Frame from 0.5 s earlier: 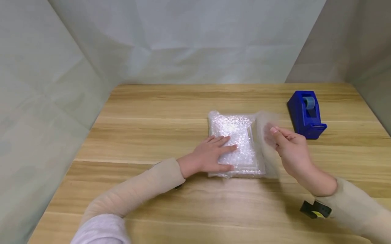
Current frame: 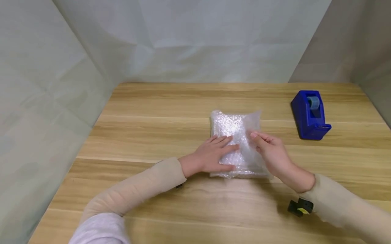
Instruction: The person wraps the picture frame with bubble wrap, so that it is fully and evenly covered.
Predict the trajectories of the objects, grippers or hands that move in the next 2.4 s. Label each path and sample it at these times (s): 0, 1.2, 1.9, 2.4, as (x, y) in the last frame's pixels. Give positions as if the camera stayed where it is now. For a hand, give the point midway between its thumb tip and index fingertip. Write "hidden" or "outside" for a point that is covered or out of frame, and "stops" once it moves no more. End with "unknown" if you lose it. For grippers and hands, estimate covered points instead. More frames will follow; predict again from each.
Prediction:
right hand: (244, 133) (237, 148) (235, 141) (235, 143)

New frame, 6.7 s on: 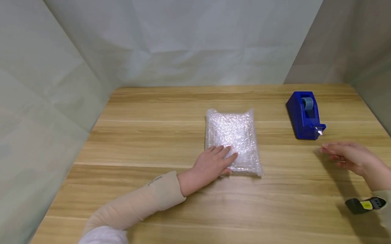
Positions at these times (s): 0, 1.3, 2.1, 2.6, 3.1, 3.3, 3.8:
strip of clear tape: (319, 131) (316, 133) (313, 134) (307, 137) (284, 134) (274, 134) (250, 132)
right hand: (318, 146) (308, 131) (307, 135) (301, 140) (277, 135) (267, 135) (244, 133)

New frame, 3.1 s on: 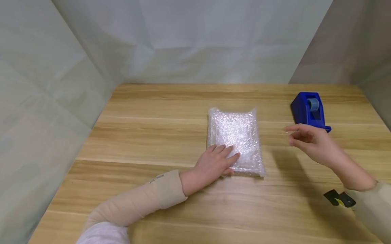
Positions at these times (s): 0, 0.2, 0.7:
strip of clear tape: (288, 134) (278, 134) (252, 132)
right hand: (281, 135) (270, 135) (247, 132)

